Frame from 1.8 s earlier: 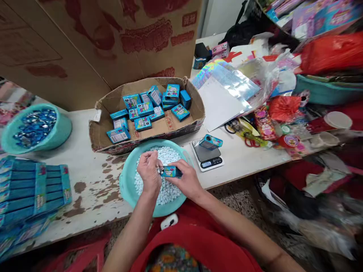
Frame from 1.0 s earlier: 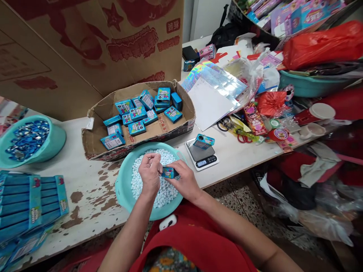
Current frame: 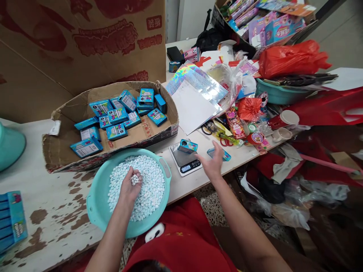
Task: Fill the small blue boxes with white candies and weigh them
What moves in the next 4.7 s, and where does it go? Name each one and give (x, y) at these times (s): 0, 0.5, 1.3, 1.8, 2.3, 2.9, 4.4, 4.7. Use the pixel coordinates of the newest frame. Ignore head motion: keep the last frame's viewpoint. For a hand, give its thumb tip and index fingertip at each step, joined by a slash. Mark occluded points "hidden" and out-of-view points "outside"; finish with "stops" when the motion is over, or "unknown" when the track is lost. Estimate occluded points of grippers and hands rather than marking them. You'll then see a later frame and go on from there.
small blue candy box: (188, 147) (149, 176) (146, 176) (189, 150) (190, 150) (190, 150) (153, 180) (157, 173)
left hand: (133, 168)/(135, 171) (110, 161)/(119, 173) (111, 167)/(121, 167) (136, 173)/(135, 174) (140, 162)/(139, 164) (156, 150)/(156, 152) (121, 162)/(130, 176) (121, 163)/(127, 172)
right hand: (198, 154)/(214, 142) (144, 184)/(147, 171) (138, 185)/(141, 171) (187, 153)/(192, 145) (226, 161)/(230, 156) (233, 161)/(235, 158) (149, 185)/(150, 175) (159, 179)/(161, 167)

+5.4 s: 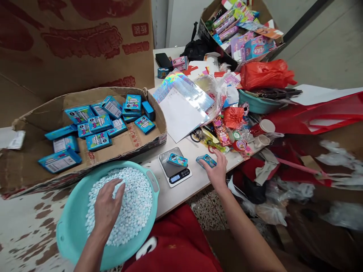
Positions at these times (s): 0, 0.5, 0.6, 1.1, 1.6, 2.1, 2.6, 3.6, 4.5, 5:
small blue candy box: (206, 161) (206, 161) (206, 161) (206, 161) (206, 161) (206, 161) (206, 161) (204, 163) (174, 165) (174, 165)
small blue candy box: (178, 160) (178, 160) (178, 160) (180, 161) (177, 162) (145, 195) (127, 208) outside outside outside
left hand: (124, 186)/(124, 181) (159, 164)/(158, 152) (168, 160)/(168, 147) (182, 169)/(182, 150) (134, 198)/(136, 198) (110, 200)/(116, 202) (107, 215)/(118, 210) (1, 229)/outside (96, 199)/(103, 200) (99, 196)/(102, 201)
right hand: (201, 161)/(212, 151) (205, 165)/(221, 155) (206, 165)/(222, 155) (205, 165)/(219, 155) (176, 168)/(183, 156) (144, 203)/(146, 190) (131, 212)/(129, 202) (200, 164)/(207, 159) (192, 164)/(192, 157) (186, 165)/(184, 155)

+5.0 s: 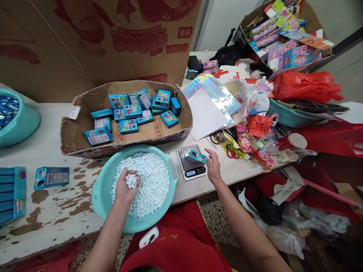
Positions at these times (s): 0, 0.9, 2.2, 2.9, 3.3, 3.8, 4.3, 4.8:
small blue candy box: (196, 157) (155, 181) (170, 174) (199, 154) stops
small blue candy box: (98, 137) (98, 137) (98, 137) (105, 138) (122, 153) (153, 176) (170, 183) (151, 192)
left hand: (129, 169)/(131, 173) (126, 163)/(134, 174) (138, 170)/(135, 174) (106, 143)/(100, 135) (115, 148)/(118, 146) (142, 182)/(139, 176) (148, 172)/(146, 173) (127, 172)/(129, 176)
right hand: (208, 158)/(206, 150) (151, 188)/(156, 176) (168, 180)/(173, 168) (203, 161)/(218, 151) (170, 176)/(176, 162) (155, 185)/(159, 173) (166, 189)/(172, 179) (146, 199)/(149, 187)

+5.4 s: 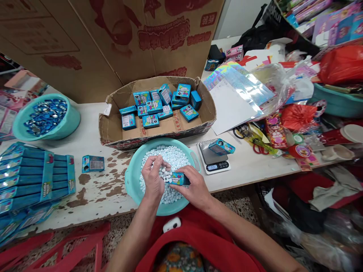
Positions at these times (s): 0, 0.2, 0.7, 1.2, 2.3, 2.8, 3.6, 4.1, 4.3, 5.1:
small blue candy box: (179, 179) (179, 175) (177, 174) (180, 179) (177, 176) (173, 178) (173, 177) (175, 174) (179, 173) (241, 174)
left hand: (161, 155)/(162, 162) (163, 156)/(164, 162) (162, 155)/(164, 160) (161, 160)/(166, 162) (160, 158)/(160, 161) (153, 156)/(156, 164) (156, 155)/(158, 156) (149, 149)/(153, 155) (149, 154)/(152, 158) (223, 142)/(221, 142)
right hand: (171, 184)/(175, 173) (172, 183)/(176, 172) (173, 182)/(176, 171) (172, 183)/(176, 171) (177, 180)/(178, 171) (171, 182)/(174, 173) (172, 180)/(173, 170) (173, 180)/(177, 169) (177, 182)/(182, 169) (240, 178)/(244, 172)

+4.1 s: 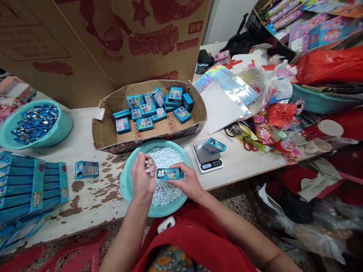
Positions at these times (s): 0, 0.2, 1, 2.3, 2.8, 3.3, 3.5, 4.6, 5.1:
small blue candy box: (214, 147) (214, 147) (222, 141) (222, 134) (181, 142) (124, 153) stops
small blue candy box: (169, 175) (172, 174) (229, 172) (232, 160) (215, 146) (214, 147) (214, 145) (182, 163) (202, 153)
left hand: (142, 151)/(147, 157) (143, 157)/(147, 160) (214, 141)/(212, 142) (209, 140)/(207, 141) unknown
right hand: (167, 181)/(171, 170) (171, 182)/(176, 169) (231, 175)/(234, 168) (234, 161)/(238, 157) (224, 151)/(227, 145) (231, 154)/(232, 151) (212, 147)/(216, 142) (193, 156)/(195, 148) (212, 145)/(216, 138)

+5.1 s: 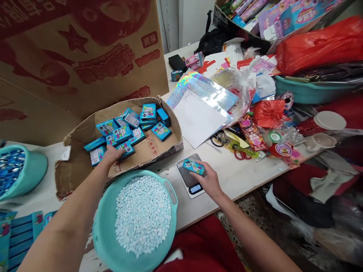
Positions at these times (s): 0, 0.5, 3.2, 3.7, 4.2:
small blue candy box: (193, 167) (61, 254) stops
right hand: (191, 171)/(196, 161) (213, 182)/(217, 172) unknown

